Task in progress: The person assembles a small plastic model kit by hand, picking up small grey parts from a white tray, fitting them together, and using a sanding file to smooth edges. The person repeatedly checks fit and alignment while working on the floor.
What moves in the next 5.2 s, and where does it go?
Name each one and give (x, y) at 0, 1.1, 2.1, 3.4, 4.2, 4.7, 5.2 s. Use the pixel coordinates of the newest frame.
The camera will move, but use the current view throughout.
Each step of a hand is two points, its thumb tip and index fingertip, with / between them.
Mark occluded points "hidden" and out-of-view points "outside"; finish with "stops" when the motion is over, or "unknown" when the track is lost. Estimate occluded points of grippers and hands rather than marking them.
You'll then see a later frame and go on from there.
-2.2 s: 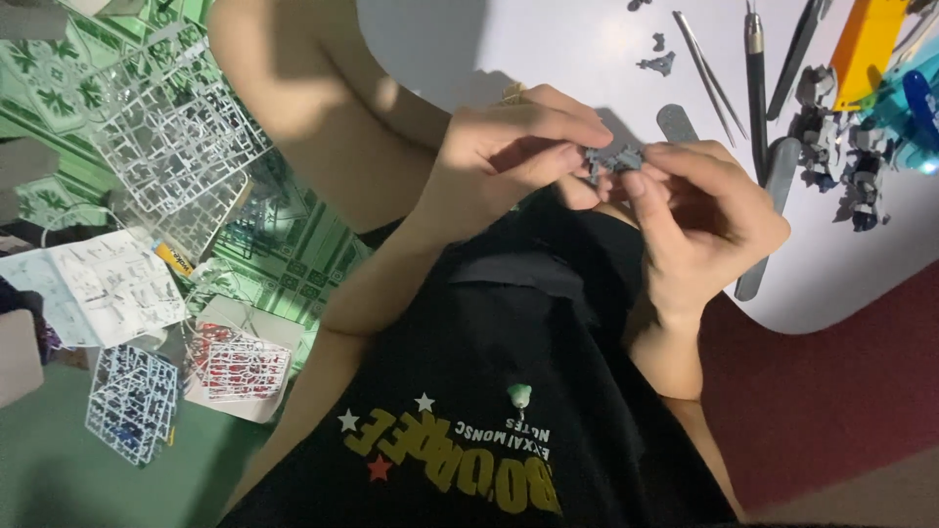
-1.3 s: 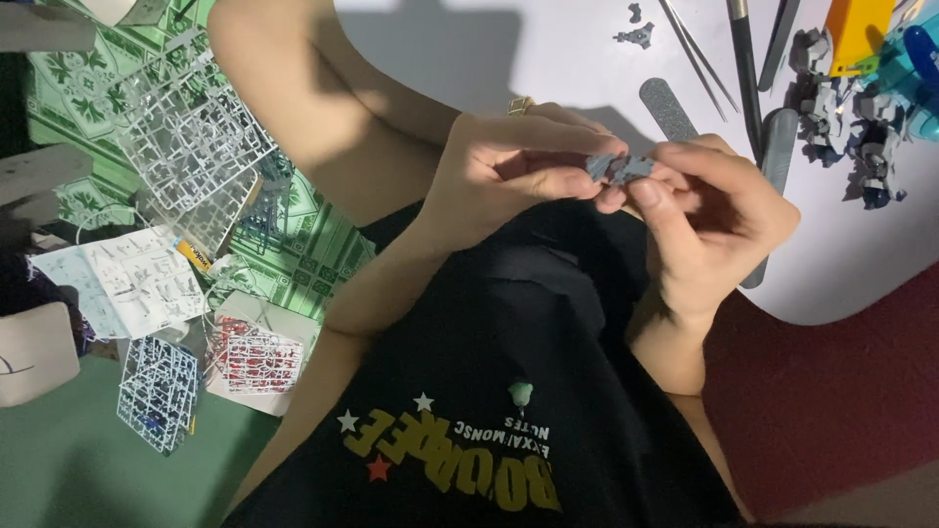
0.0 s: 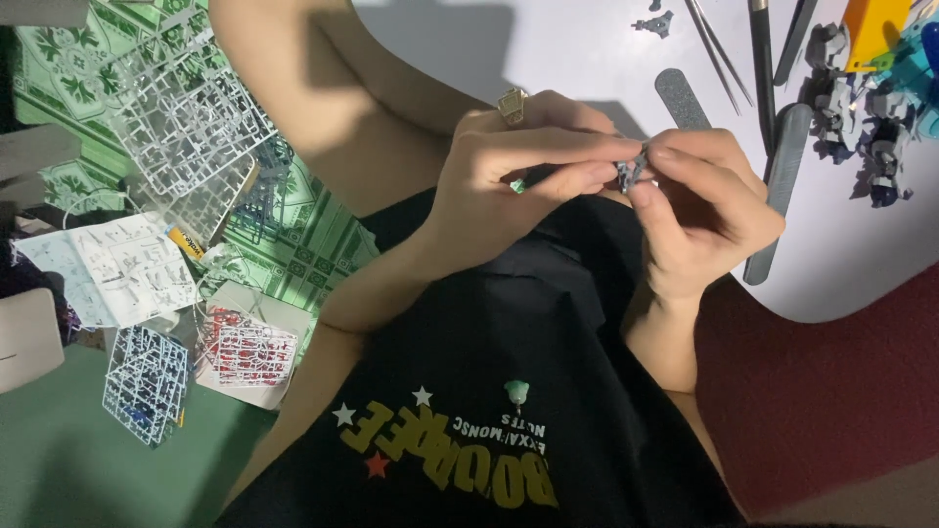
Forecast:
small grey plastic model part: (625, 175) (629, 186) (630, 188) (604, 167) (619, 154) (630, 173) (626, 174)
small squarish grey plastic model part: (638, 169) (649, 183) (639, 183) (648, 187) (637, 182) (641, 171) (637, 169)
left hand: (611, 178)/(629, 153) (613, 197)/(627, 172) (613, 196)/(635, 173) (616, 198)/(619, 140) (605, 173)/(617, 134) (619, 202)/(635, 161) (614, 198)/(625, 165)
right hand: (633, 180)/(660, 152) (640, 197)/(669, 163) (646, 186)/(662, 168) (645, 176)/(665, 150) (637, 189)/(678, 166) (652, 179)/(670, 153) (641, 174)/(655, 152)

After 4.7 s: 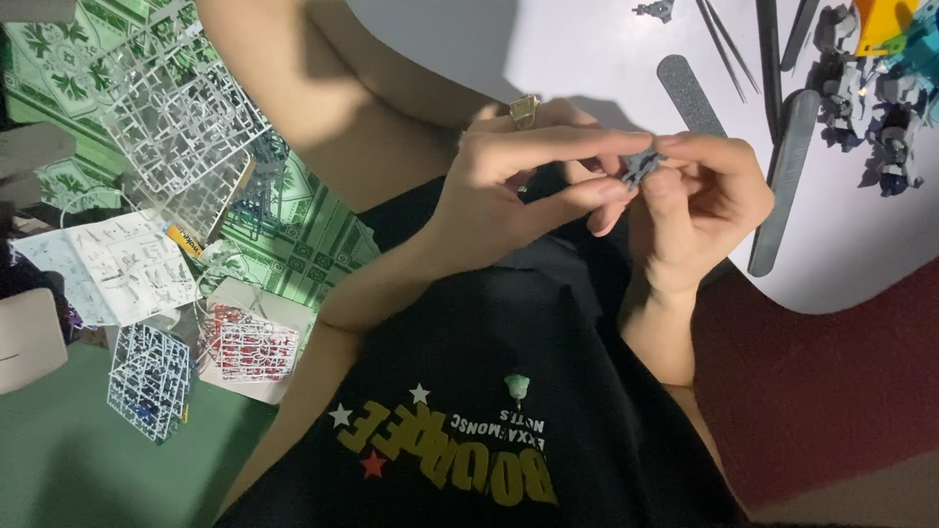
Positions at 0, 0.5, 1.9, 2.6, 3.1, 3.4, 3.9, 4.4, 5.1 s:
small grey plastic model part: (632, 167) (627, 168) (637, 172) (636, 188) (640, 176) (640, 175) (640, 178) (643, 176) (649, 185)
small squarish grey plastic model part: (644, 164) (639, 162) (649, 173) (646, 188) (651, 174) (649, 174) (645, 180) (654, 182) (656, 189)
left hand: (621, 197)/(637, 154) (615, 192)/(626, 159) (618, 202)/(631, 150) (619, 217)/(630, 171) (623, 201)/(637, 156) (624, 199)/(636, 150) (619, 183)/(632, 154) (630, 186)/(650, 151) (634, 222)/(656, 165)
right hand: (656, 173)/(674, 145) (644, 168)/(659, 144) (625, 191)/(668, 152) (620, 206)/(660, 159) (627, 196)/(667, 154) (627, 196)/(666, 155) (624, 194)/(661, 153) (629, 207)/(661, 163) (636, 214)/(667, 177)

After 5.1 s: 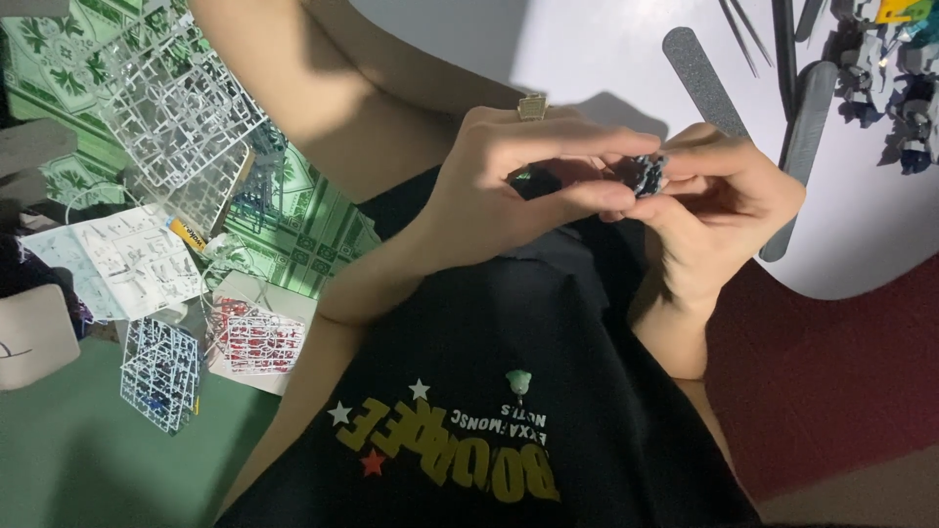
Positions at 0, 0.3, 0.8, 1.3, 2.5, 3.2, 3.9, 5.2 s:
small grey plastic model part: (641, 173) (639, 170) (645, 181) (634, 196) (637, 207) (640, 212) (642, 221) (652, 217)
small squarish grey plastic model part: (653, 175) (655, 180) (660, 182) (653, 199) (659, 206) (651, 212) (648, 228) (660, 222)
left hand: (626, 213)/(646, 151) (613, 197)/(650, 147) (629, 213)/(653, 160) (621, 226)/(641, 171) (619, 213)/(637, 187) (627, 222)/(635, 184) (614, 243)/(626, 227) (631, 253)/(633, 222)
right hand: (631, 203)/(664, 162) (630, 207)/(671, 169) (634, 207)/(668, 163) (624, 208)/(669, 172) (634, 223)/(666, 178) (632, 222)/(659, 179) (642, 217)/(654, 184) (646, 217)/(671, 204)

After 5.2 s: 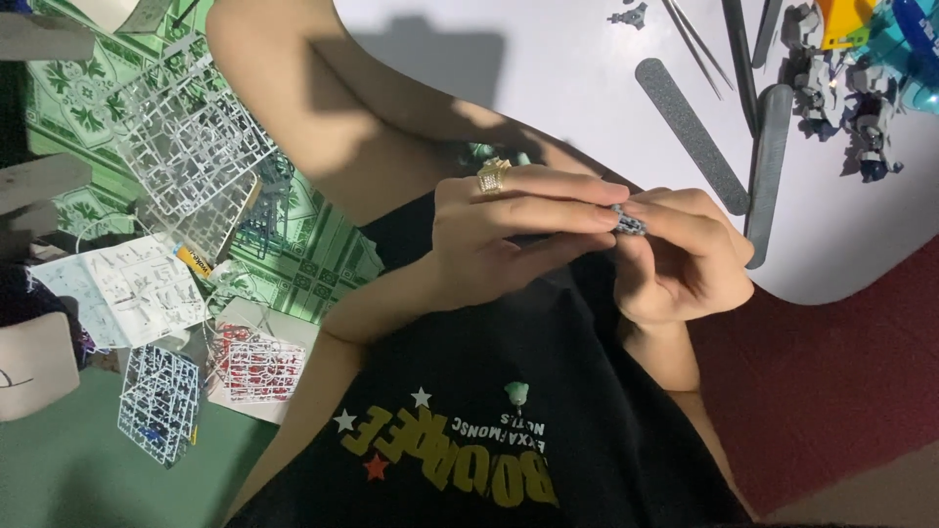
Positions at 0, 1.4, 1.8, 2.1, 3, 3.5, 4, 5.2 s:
small grey plastic model part: (625, 220) (632, 222) (630, 175) (591, 176) (576, 164) (573, 175) (578, 176) (541, 100)
small squarish grey plastic model part: (632, 224) (638, 220) (635, 178) (600, 178) (578, 155) (569, 162) (572, 163) (598, 79)
left hand: (608, 252)/(606, 220) (623, 234)/(638, 199) (609, 203)/(625, 186) (591, 196)/(596, 179) (575, 179)/(577, 147) (562, 185)/(574, 152) (561, 184)/(574, 152) (538, 121)/(544, 93)
right hand: (621, 223)/(643, 210) (640, 226)/(653, 203) (638, 195)/(648, 160) (594, 188)/(604, 159) (575, 170)/(589, 145) (580, 177)/(590, 158) (578, 185)/(595, 161) (636, 73)/(650, 41)

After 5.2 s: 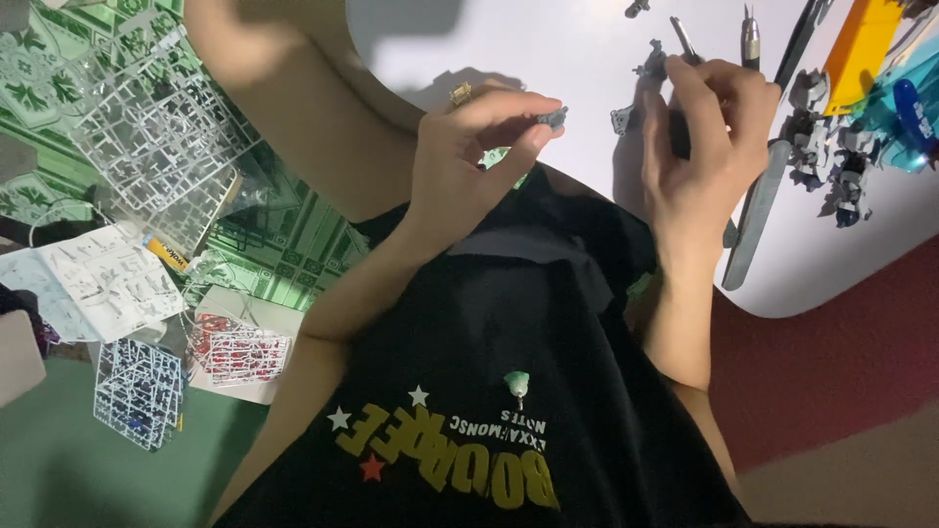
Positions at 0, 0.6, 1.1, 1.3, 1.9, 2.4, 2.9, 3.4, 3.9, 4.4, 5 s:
small grey plastic model part: (553, 117) (571, 123) (573, 125) (563, 125) (593, 127) (622, 148) (617, 167) (619, 175) (616, 179) (634, 190) (630, 201)
small triangular grey plastic model part: (653, 67) (669, 89) (658, 115) (653, 125) (639, 156) (631, 167) (624, 185) (622, 198) (644, 202) (647, 213) (642, 220)
left hand: (549, 139)/(557, 110) (561, 143)/(574, 120) (558, 147)/(573, 106) (556, 155)/(565, 112) (571, 156)/(592, 113) (598, 174)/(611, 134) (601, 200)/(606, 165) (594, 206)/(600, 169) (592, 202)/(597, 172) (609, 208)/(626, 197) (595, 238)/(618, 194)
right hand: (647, 90)/(668, 62) (665, 98)/(677, 95) (661, 84)/(673, 62) (660, 84)/(669, 61) (643, 160)/(650, 133) (620, 181)/(645, 160) (611, 189)/(639, 178) (613, 198)/(631, 199) (620, 204)/(659, 193) (648, 205)/(657, 182) (646, 213)/(639, 192)

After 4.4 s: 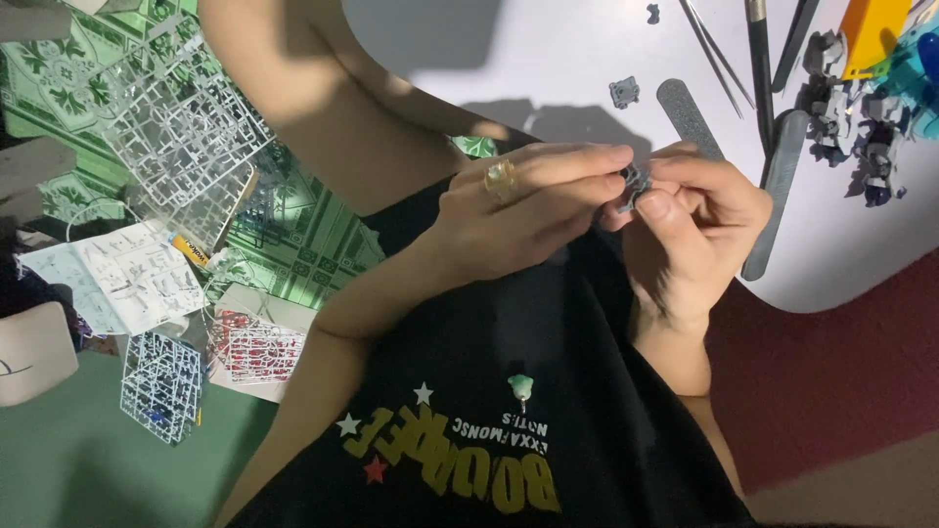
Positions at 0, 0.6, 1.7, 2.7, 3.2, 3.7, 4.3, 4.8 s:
small grey plastic model part: (631, 179) (627, 191) (621, 214) (606, 193) (635, 204) (630, 224) (614, 185) (610, 161)
small triangular grey plastic model part: (632, 197) (629, 202) (621, 222) (605, 204) (640, 210) (635, 233) (623, 178) (615, 175)
left hand: (608, 199)/(621, 185) (591, 228)/(611, 182) (589, 235)/(610, 224) (578, 205)/(608, 182) (583, 240)/(627, 231) (597, 252)/(617, 241) (591, 224)/(603, 182) (598, 189)/(603, 152)
right hand: (647, 195)/(656, 170) (647, 203)/(639, 182) (639, 231)/(628, 207) (618, 210)/(624, 177) (655, 219)/(658, 186) (637, 247)/(646, 225) (630, 186)/(645, 166) (619, 154)/(634, 136)

